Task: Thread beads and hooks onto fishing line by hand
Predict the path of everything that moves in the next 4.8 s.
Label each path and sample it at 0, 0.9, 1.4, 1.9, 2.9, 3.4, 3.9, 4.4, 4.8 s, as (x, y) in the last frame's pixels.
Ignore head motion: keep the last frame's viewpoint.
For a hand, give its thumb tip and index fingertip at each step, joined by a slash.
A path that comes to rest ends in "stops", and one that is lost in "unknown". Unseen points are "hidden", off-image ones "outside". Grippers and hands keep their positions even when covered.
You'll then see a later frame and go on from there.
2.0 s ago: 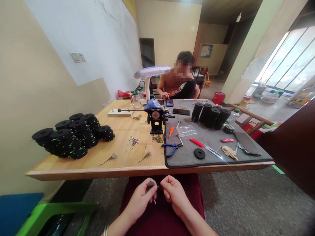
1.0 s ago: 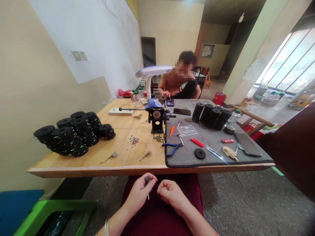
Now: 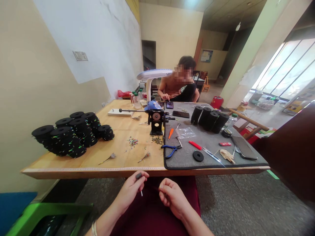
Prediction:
grey wire bundle of stopper beads with white stem: (139, 180) (146, 180) (146, 179) (149, 184) (153, 190) (150, 186) stops
thin fishing line: (154, 186) (157, 185) (156, 180) (160, 182) (156, 186) (156, 185) (154, 188) (154, 188) (155, 185)
left hand: (148, 176)/(149, 178) (158, 177)/(155, 182) (159, 179)/(156, 185) (154, 183)/(153, 182) (160, 188)/(157, 193) (157, 182)/(155, 187) (155, 179)/(152, 184) (155, 180)/(152, 186) (155, 181)/(152, 187)
right hand: (160, 186)/(162, 189) (162, 181)/(159, 188) (155, 180)/(156, 182) (160, 178)/(164, 184) (155, 183)/(158, 187) (157, 182)/(160, 187) (155, 187)/(158, 192) (155, 187)/(158, 191) (155, 183)/(159, 189)

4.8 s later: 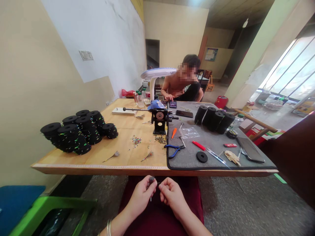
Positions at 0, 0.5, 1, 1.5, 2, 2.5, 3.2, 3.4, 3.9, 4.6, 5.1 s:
grey wire bundle of stopper beads with white stem: (151, 184) (153, 186) (154, 186) (153, 186) (150, 185) (148, 179) (143, 182) (149, 180) (148, 176) (132, 153) hidden
thin fishing line: (158, 185) (159, 184) (162, 185) (161, 186) (160, 184) (158, 187) (158, 185) (160, 186) (159, 177) hidden hidden
left hand: (158, 181)/(155, 187) (160, 184)/(157, 190) (162, 186)/(159, 190) (160, 188)/(158, 190) (160, 185)/(159, 188) (154, 178)/(156, 180) (153, 179)/(154, 178) (159, 179)/(159, 180) (160, 175)/(155, 182) (135, 154)/(135, 156) (145, 155)/(146, 151)
right hand: (158, 183)/(162, 189) (159, 181)/(161, 186) (162, 178)/(164, 185) (163, 179)/(165, 184) (161, 181)/(162, 186) (162, 191)/(164, 192) (163, 182)/(165, 187) (161, 184)/(163, 190) (164, 173)/(158, 180) (161, 176)/(165, 181) (166, 175)/(169, 180)

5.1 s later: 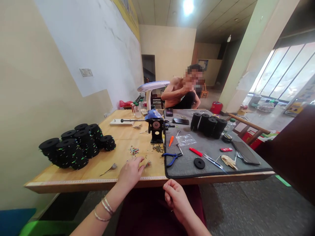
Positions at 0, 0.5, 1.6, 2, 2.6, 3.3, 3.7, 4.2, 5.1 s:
tiny dark bead fitting: hidden hidden hidden hidden (156, 148) (156, 188) (156, 188) (156, 189) (159, 190)
left hand: (143, 165)/(144, 161) (146, 167)/(148, 161) (149, 155)/(150, 154) (156, 149)/(155, 145) (156, 151)/(157, 151) (156, 189)/(156, 188) (156, 188)/(157, 188) (156, 188)/(157, 188) (159, 190)/(158, 189)
right hand: (164, 184)/(168, 190) (170, 178)/(172, 183) (169, 178)/(172, 183) (170, 183)/(172, 188) (169, 186)/(171, 192) (158, 196)/(163, 202) (157, 196)/(162, 203) (158, 196)/(162, 203) (158, 192)/(162, 201)

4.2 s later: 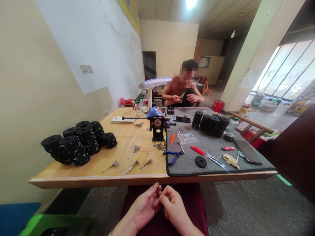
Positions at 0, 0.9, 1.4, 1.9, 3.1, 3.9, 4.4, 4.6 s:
grey wire bundle of stopper beads with white stem: (133, 166) (133, 166) (133, 166) (133, 166) (133, 166) (135, 164) (153, 199) (155, 201)
thin fishing line: (160, 194) (161, 191) (162, 189) (160, 192) (167, 182) (162, 189) (160, 193) (159, 196)
left hand: (157, 185)/(158, 185) (160, 187)/(160, 186) (161, 187)/(161, 190) (160, 182)/(156, 187) (168, 179)/(165, 184) (134, 166)/(136, 160) (156, 197)/(152, 198) (159, 200)/(156, 201)
right hand: (159, 193)/(163, 200) (159, 189)/(163, 198) (161, 187)/(162, 194) (160, 192)/(162, 198) (167, 184)/(164, 185) (162, 187)/(166, 193) (161, 190)/(164, 196) (159, 191)/(163, 197)

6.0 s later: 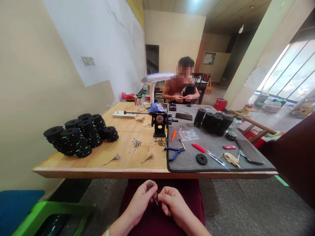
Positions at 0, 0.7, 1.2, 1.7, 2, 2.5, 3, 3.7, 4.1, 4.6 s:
thin fishing line: (157, 194) (158, 194) (159, 190) (162, 188) (162, 188) (160, 189) (159, 190) (161, 190) (159, 190) (162, 188)
left hand: (160, 186)/(157, 189) (159, 186)/(157, 189) (160, 189)/(158, 192) (162, 190)/(159, 194) (162, 193)/(159, 193) (161, 190)/(158, 194) (155, 183)/(154, 184) (160, 183)/(159, 185) (161, 187)/(157, 193) (160, 187)/(156, 190)
right hand: (158, 195)/(161, 200) (159, 194)/(161, 199) (160, 187)/(163, 193) (164, 183)/(165, 188) (164, 183)/(166, 188) (161, 187)/(162, 191) (163, 195)/(164, 196) (163, 192)/(164, 194) (157, 191)/(160, 193) (163, 183)/(166, 190)

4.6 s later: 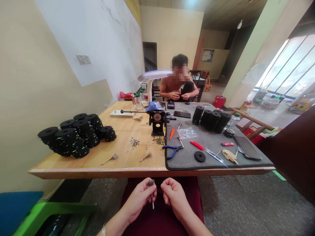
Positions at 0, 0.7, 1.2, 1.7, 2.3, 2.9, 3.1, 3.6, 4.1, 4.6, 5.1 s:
grey wire bundle of stopper beads with white stem: (152, 188) (155, 191) (153, 189) (151, 188) (151, 187) (152, 189) (153, 190) (155, 191) (152, 187) (150, 185) (140, 179)
left hand: (158, 185)/(154, 188) (162, 189)/(158, 194) (160, 185)/(157, 190) (158, 183)/(153, 188) (158, 184)/(153, 188) (160, 186)/(155, 191) (161, 187)/(157, 192) (163, 188)/(158, 193) (161, 187)/(159, 193) (158, 182)/(158, 185) (147, 176)/(148, 177)
right hand: (161, 182)/(164, 188) (158, 183)/(161, 188) (158, 183)/(161, 190) (160, 184)/(162, 191) (159, 186)/(161, 192) (159, 182)/(162, 189) (158, 183)/(160, 188) (161, 181)/(163, 188) (161, 180)/(164, 187) (157, 192)/(161, 194) (163, 192)/(165, 193)

